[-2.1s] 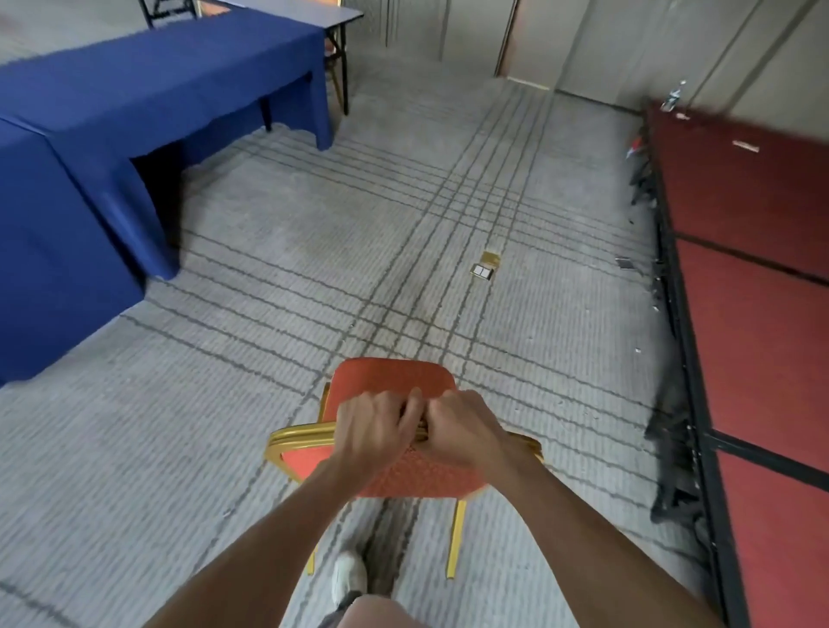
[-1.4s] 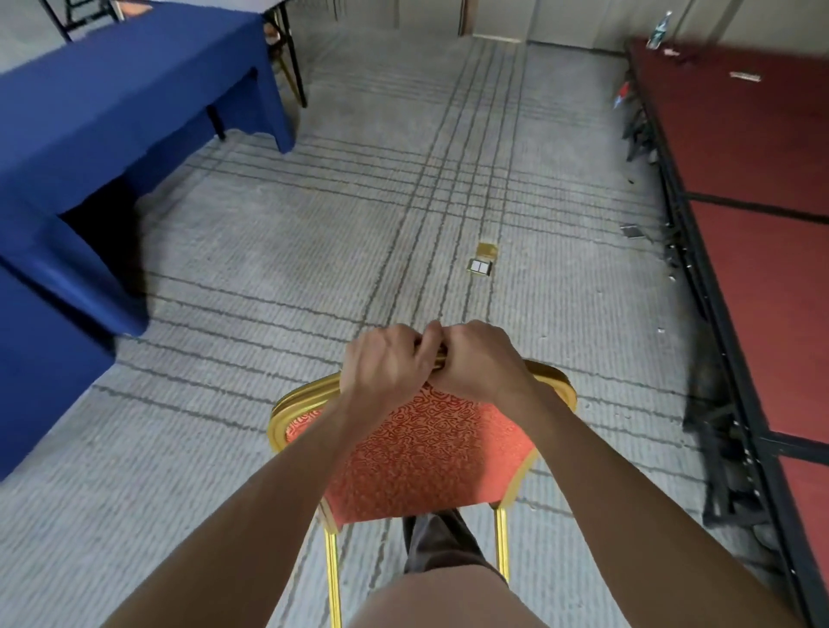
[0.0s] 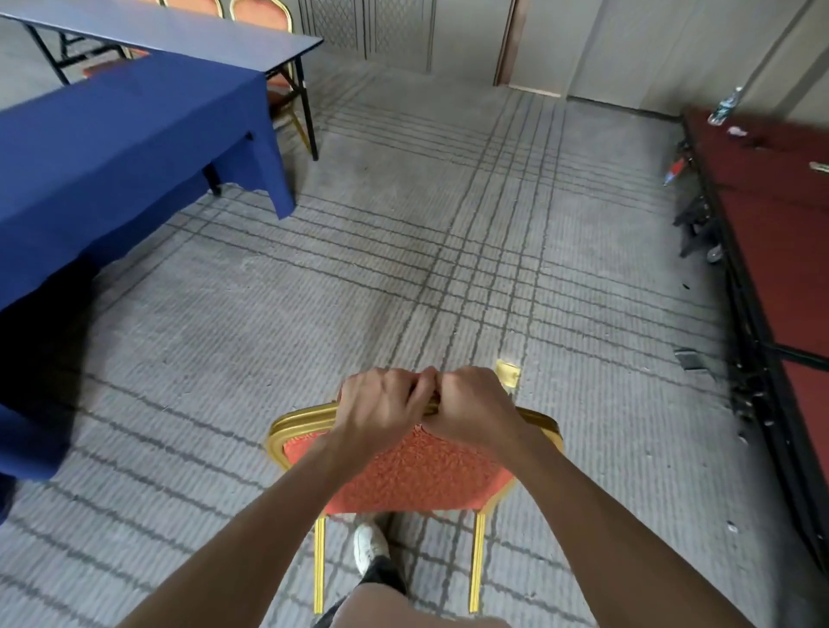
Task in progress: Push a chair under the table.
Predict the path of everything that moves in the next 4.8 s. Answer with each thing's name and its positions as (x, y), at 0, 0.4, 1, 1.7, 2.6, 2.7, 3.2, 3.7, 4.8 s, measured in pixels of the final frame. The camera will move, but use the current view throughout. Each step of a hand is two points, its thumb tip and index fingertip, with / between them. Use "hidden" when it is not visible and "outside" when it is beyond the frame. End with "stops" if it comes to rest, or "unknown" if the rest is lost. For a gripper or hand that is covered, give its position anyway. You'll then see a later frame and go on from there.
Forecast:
orange chair with gold frame: (414, 473) (408, 353) (413, 237) (372, 153) (326, 90) (324, 84) (294, 51) (275, 57) (272, 52)
left hand: (419, 384)/(420, 372) (400, 264)/(400, 268) (404, 176)/(398, 178) (364, 115)/(354, 140) (316, 45)/(317, 60) (309, 41)/(307, 53) (263, 15)/(264, 22) (261, 25)/(264, 55) (243, 30)/(249, 41)
right hand: (424, 403)/(439, 406) (416, 281)/(430, 285) (411, 184)/(420, 188) (369, 138)/(374, 135) (320, 68)/(327, 65) (311, 55)/(319, 58) (270, 27)/(276, 30) (271, 60)/(273, 55) (253, 43)/(260, 47)

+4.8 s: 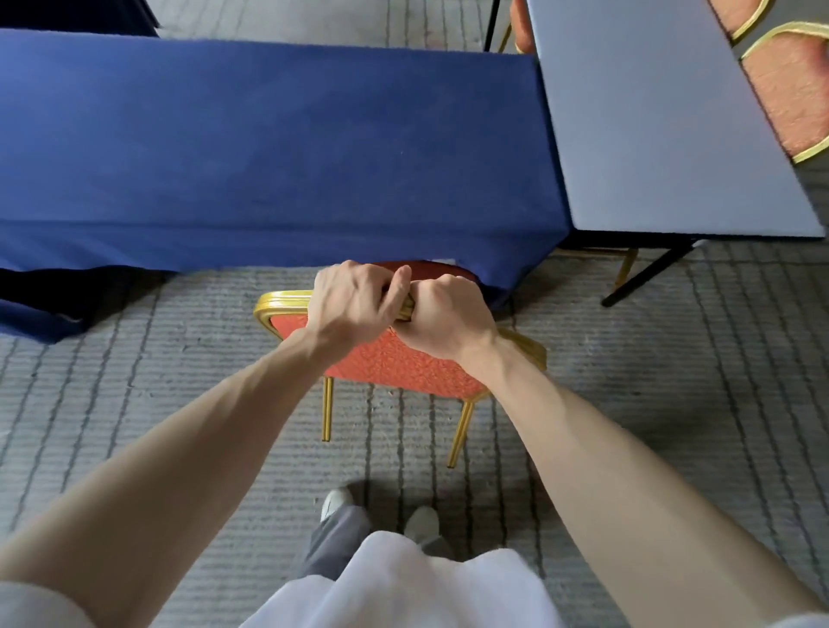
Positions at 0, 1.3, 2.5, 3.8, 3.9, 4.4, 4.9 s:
orange chair with gold frame: (399, 363) (391, 361) (384, 292) (413, 245) (411, 256) (389, 280) (406, 248)
left hand: (402, 268)/(369, 306) (403, 284)/(373, 319) (386, 230)/(359, 256) (417, 159)/(392, 194) (415, 175)/(389, 208) (393, 226)/(374, 252) (408, 193)/(388, 222)
right hand: (399, 304)/(414, 317) (398, 318)/(414, 322) (384, 266)/(401, 271) (421, 185)/(433, 194) (417, 197)/(430, 210) (397, 264)/(412, 264) (402, 227)/(420, 222)

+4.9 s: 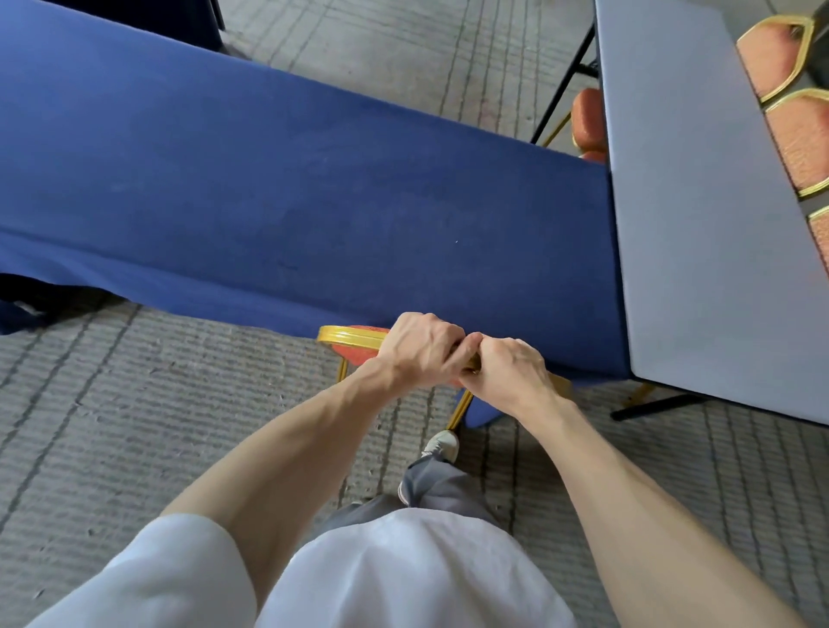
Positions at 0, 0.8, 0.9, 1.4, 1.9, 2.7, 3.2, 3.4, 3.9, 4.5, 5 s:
orange chair with gold frame: (447, 372) (455, 347) (447, 344) (447, 344) hidden hidden hidden hidden hidden hidden hidden
left hand: (474, 330)/(438, 350) (465, 294)/(454, 324) (450, 275)/(445, 313) (211, 226)/(232, 273) unknown
right hand: (453, 360)/(475, 355) (482, 318)/(471, 319) (472, 301)/(464, 302) (235, 233)/(231, 242) unknown

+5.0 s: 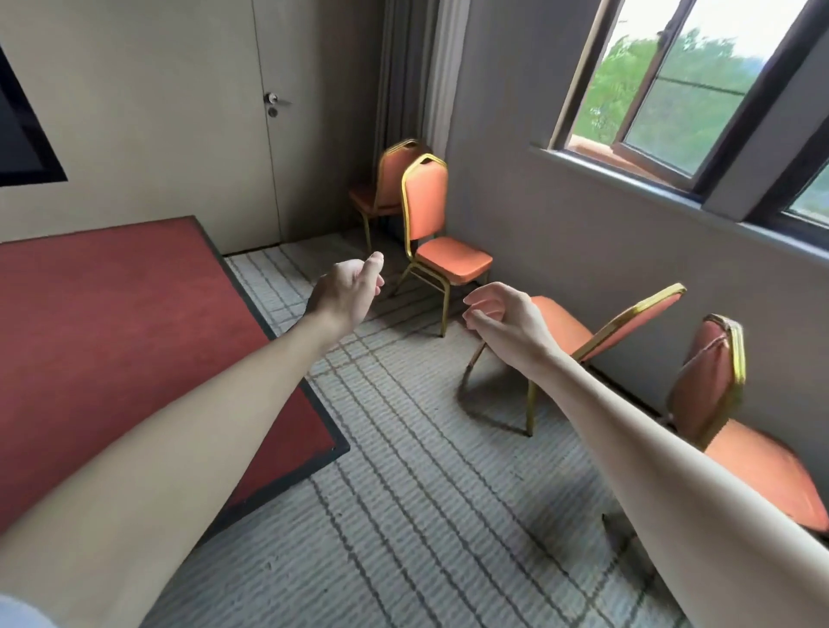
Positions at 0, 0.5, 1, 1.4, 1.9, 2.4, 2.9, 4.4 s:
orange chair with gold frame: (387, 181) (387, 181) (387, 181) (387, 181) (387, 181) (387, 181) (409, 182) (343, 184)
left hand: (378, 254)/(384, 293) (421, 184)/(419, 207) (408, 148)/(408, 166) (391, 130)/(392, 142) (386, 116)/(385, 126) (390, 122)/(389, 128) (403, 134)/(400, 139) (346, 113)/(337, 117)
right hand: (470, 315)/(463, 303) (476, 210)/(472, 205) (451, 165)/(447, 164) (430, 136)/(427, 136) (417, 123)/(415, 122) (413, 130)/(414, 128) (413, 138)/(415, 131) (341, 122)/(344, 124)

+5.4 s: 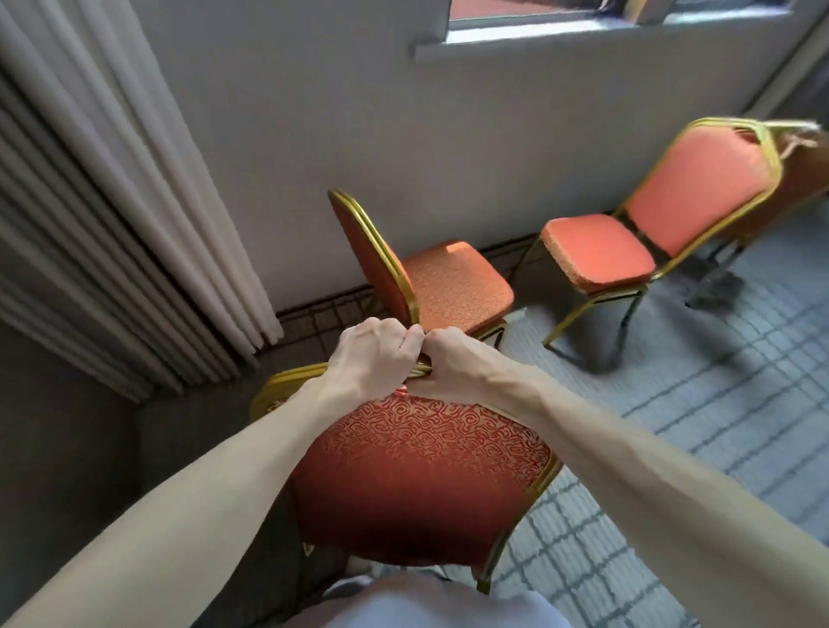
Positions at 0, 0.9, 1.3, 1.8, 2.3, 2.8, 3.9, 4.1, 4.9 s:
orange chair with gold frame: (408, 473) (550, 536) (570, 547) (625, 522) (670, 503) (733, 457) outside outside outside
left hand: (417, 321)/(395, 365) (712, 473)/(656, 477) (750, 494)/(675, 483) outside/(767, 441) outside outside outside outside outside
right hand: (408, 381)/(417, 367) (650, 505)/(672, 494) (689, 507)/(709, 522) (784, 459)/(795, 480) outside outside outside outside outside

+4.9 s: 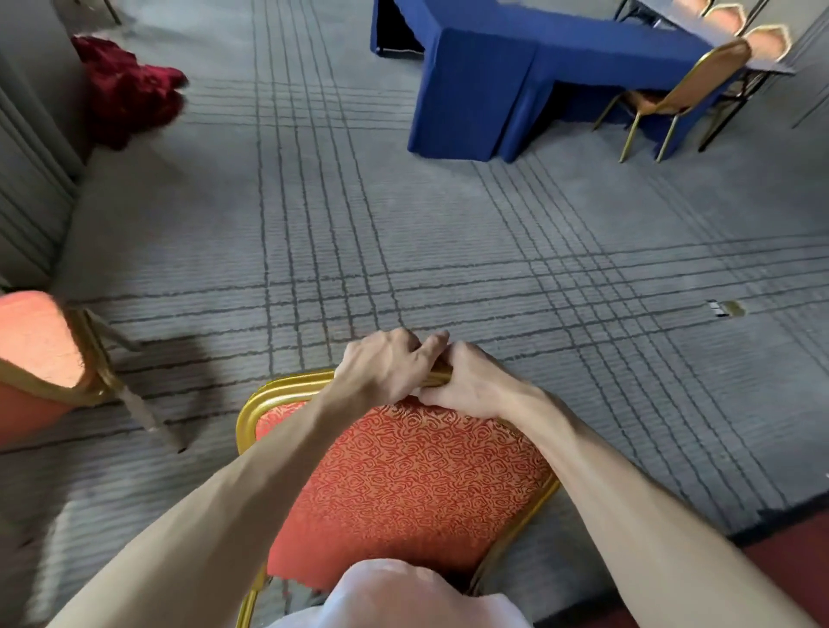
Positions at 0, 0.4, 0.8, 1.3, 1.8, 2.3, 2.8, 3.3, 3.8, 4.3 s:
orange chair with gold frame: (402, 492) (513, 410) (568, 392) (668, 342) (721, 312) (761, 282) (809, 244) outside outside outside
left hand: (441, 333)/(449, 332) (600, 321)/(543, 342) (591, 357)/(601, 348) (727, 295)/(704, 307) (780, 255)/(754, 266) outside/(810, 240) (826, 220)/(818, 220) outside outside outside
right hand: (416, 396)/(418, 378) (549, 357)/(556, 349) (593, 370)/(606, 381) (703, 310)/(716, 323) (761, 264)/(770, 279) (801, 243)/(802, 252) outside outside outside outside

